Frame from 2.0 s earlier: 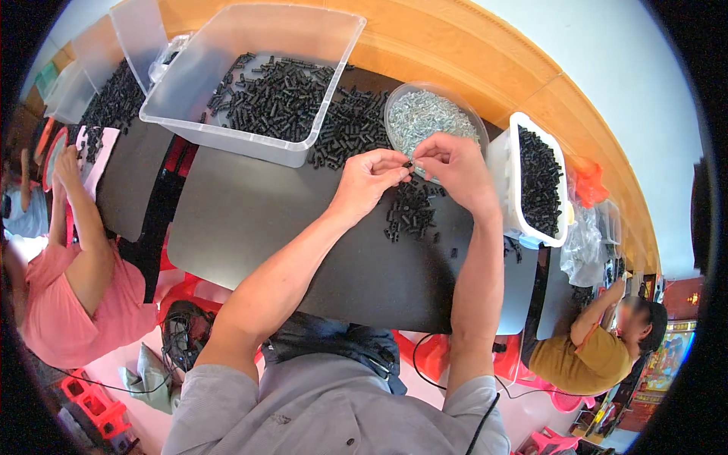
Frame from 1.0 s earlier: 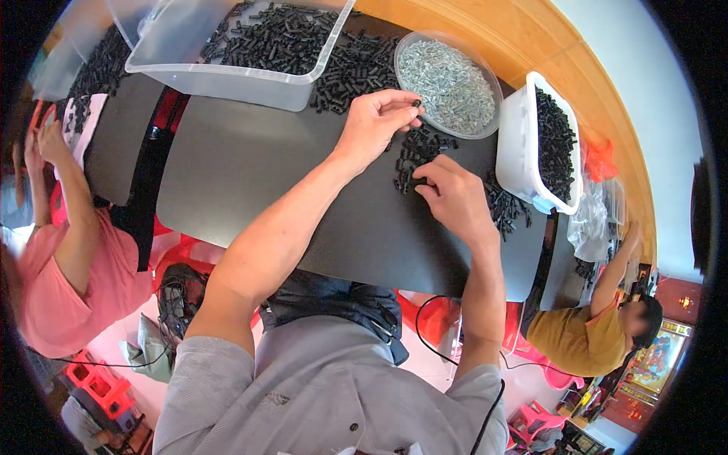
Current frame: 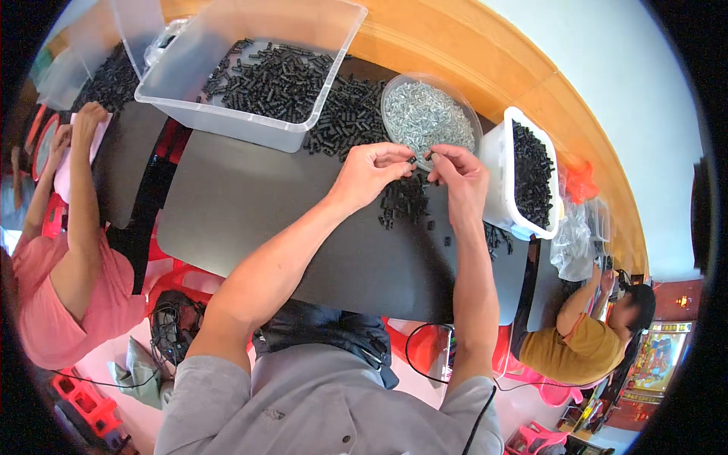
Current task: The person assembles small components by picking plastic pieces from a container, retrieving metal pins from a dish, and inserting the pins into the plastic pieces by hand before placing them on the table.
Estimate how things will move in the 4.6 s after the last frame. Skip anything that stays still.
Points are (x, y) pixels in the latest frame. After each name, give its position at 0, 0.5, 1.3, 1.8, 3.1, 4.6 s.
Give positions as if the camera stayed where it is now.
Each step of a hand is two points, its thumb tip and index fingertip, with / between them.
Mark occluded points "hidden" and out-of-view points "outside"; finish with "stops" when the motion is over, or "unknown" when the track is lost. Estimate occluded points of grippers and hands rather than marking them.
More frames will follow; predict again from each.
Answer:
black plastic sleeve: (412, 160) (411, 158) (413, 158) (410, 156) (410, 177) (405, 175)
black plastic insert: (429, 156) (419, 152) (418, 154) (414, 153) hidden hidden
left hand: (405, 164)/(410, 152) (407, 163)/(411, 154) (409, 162)/(411, 156) (405, 160)/(408, 154) (414, 188)/(420, 161) (413, 183)/(415, 163)
right hand: (435, 156)/(432, 147) (425, 150)/(424, 143) (422, 154)/(420, 148) (420, 153)/(418, 147) (417, 168)/(429, 167) (413, 173)/(408, 181)

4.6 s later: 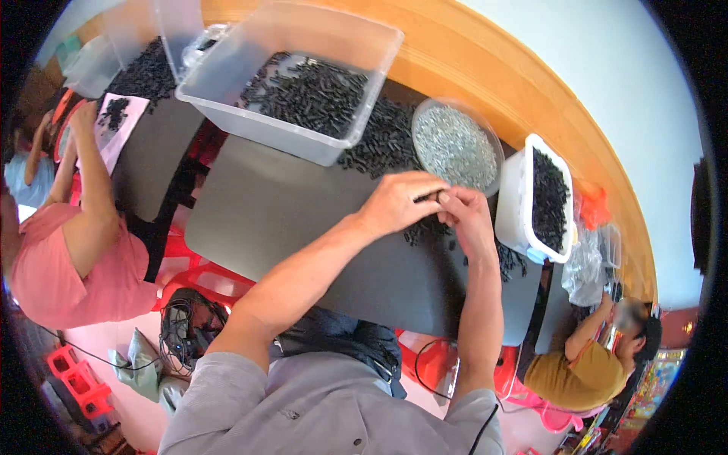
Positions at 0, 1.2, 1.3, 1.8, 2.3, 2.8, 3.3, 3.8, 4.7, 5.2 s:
black plastic sleeve: hidden (434, 234) (434, 236) (450, 198) (441, 183) (432, 172) (425, 163) (426, 163) (435, 175) (435, 169)
small metal pin: hidden hidden hidden hidden hidden hidden hidden (461, 171) (437, 172) hidden
left hand: (441, 205)/(444, 186) (429, 168)/(432, 167) (431, 174)/(433, 172) (445, 200)/(448, 192) (437, 186)/(443, 180) (428, 174)/(434, 168) (421, 167)/(428, 160) (424, 168)/(429, 160) (432, 180)/(436, 175) (432, 172)/(435, 167)
right hand: (441, 195)/(436, 203) (437, 238)/(438, 230) (435, 240)/(437, 234) (452, 203)/(455, 194) (474, 177)/(473, 172) (476, 176)/(472, 171) (477, 181)/(470, 177) (467, 173)/(465, 166) (449, 174)/(444, 168) (434, 235)/(428, 230)

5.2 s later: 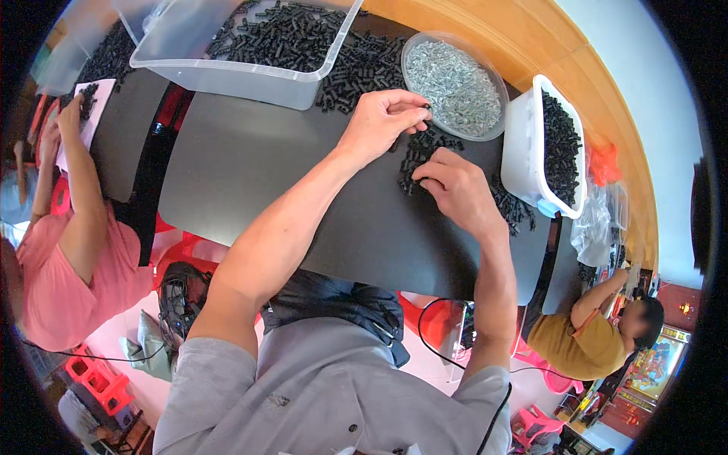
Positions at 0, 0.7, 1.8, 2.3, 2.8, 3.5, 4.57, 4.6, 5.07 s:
black plastic insert: (419, 179) (437, 151) (432, 113) (430, 115) hidden hidden hidden hidden hidden
left hand: (422, 110)/(426, 105) (422, 114)/(426, 109) (423, 120)/(427, 116) (423, 121)/(427, 119) (422, 116)/(424, 110) (428, 136)/(435, 101) (431, 133)/(434, 98) (431, 133)/(433, 98) (429, 132)/(430, 105)
right hand: (429, 181)/(423, 175) (443, 158)/(443, 146) (442, 112)/(437, 105) (439, 116)/(434, 108) (449, 110)/(446, 93) (434, 113)/(430, 113) (427, 116)/(424, 117) (427, 116)/(424, 117) (428, 123)/(426, 125)

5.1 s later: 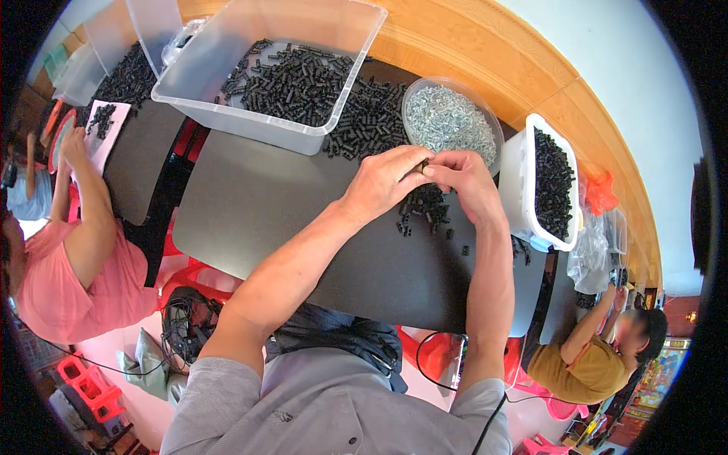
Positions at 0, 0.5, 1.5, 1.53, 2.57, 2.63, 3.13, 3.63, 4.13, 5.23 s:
black plastic sleeve: hidden hidden (449, 233) (448, 228) (437, 161) (437, 160) (416, 143) (420, 147) stops
left hand: (427, 177)/(428, 152) (432, 175)/(434, 153) (414, 144)/(422, 133) (415, 144)/(423, 133) (432, 167)/(439, 152) (432, 166)/(437, 152) (417, 150)/(416, 139) (421, 157)/(420, 145) stops
right hand: (427, 169)/(425, 171) (431, 168)/(429, 168) (458, 226)/(459, 217) (453, 233)/(455, 222) (438, 160)/(436, 156) (437, 161)/(435, 158) (468, 149)/(462, 143) (466, 158)/(465, 155) (462, 143)/(459, 140) (456, 151)/(458, 148)

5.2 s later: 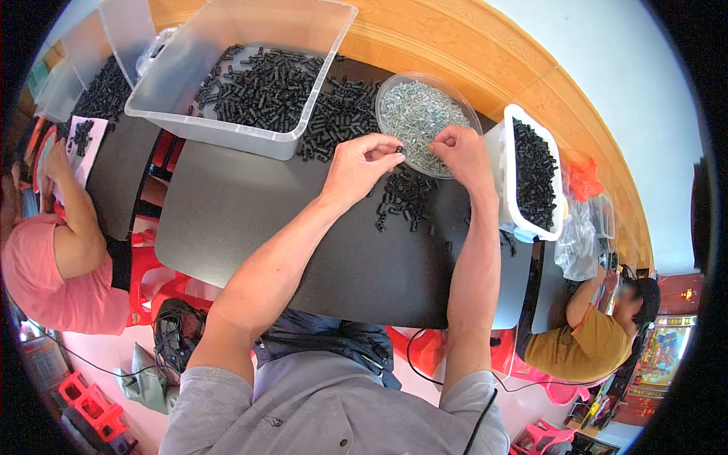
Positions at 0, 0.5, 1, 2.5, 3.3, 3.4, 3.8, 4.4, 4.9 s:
small metal pin: (430, 146) (416, 143) (405, 147) hidden hidden hidden hidden hidden hidden
right hand: (434, 147)/(436, 143) (421, 145)/(419, 140) (413, 153)/(410, 145) (418, 148)/(414, 137) (413, 152)/(405, 143) (414, 152)/(406, 141) (416, 150)/(414, 142) (412, 152)/(412, 145) (409, 151)/(407, 153)

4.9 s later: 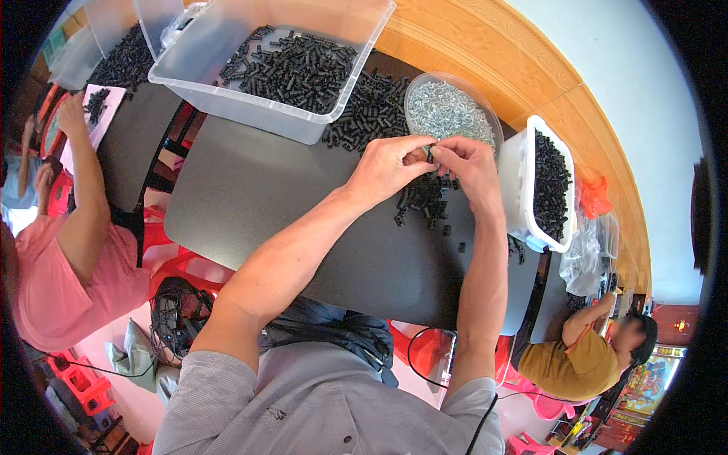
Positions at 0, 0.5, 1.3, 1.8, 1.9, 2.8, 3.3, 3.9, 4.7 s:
black plastic sleeve: (462, 247) (462, 247) (462, 247) (462, 247) (462, 247) (462, 247) (462, 247) (464, 243) (431, 156)
left hand: (430, 167)/(433, 140) (431, 171)/(436, 143) (433, 172)/(435, 146) (434, 174)/(435, 150) (432, 174)/(434, 151) (432, 164)/(436, 128) (418, 148)/(428, 132) (421, 150)/(432, 139) (426, 164)/(427, 153)
right hand: (434, 148)/(431, 151) (436, 150)/(433, 153) (433, 155)/(430, 161) (431, 162)/(428, 169) (432, 162)/(428, 170) (437, 148)/(440, 149) (449, 148)/(448, 141) (462, 248)/(468, 235) (435, 157)/(438, 155)

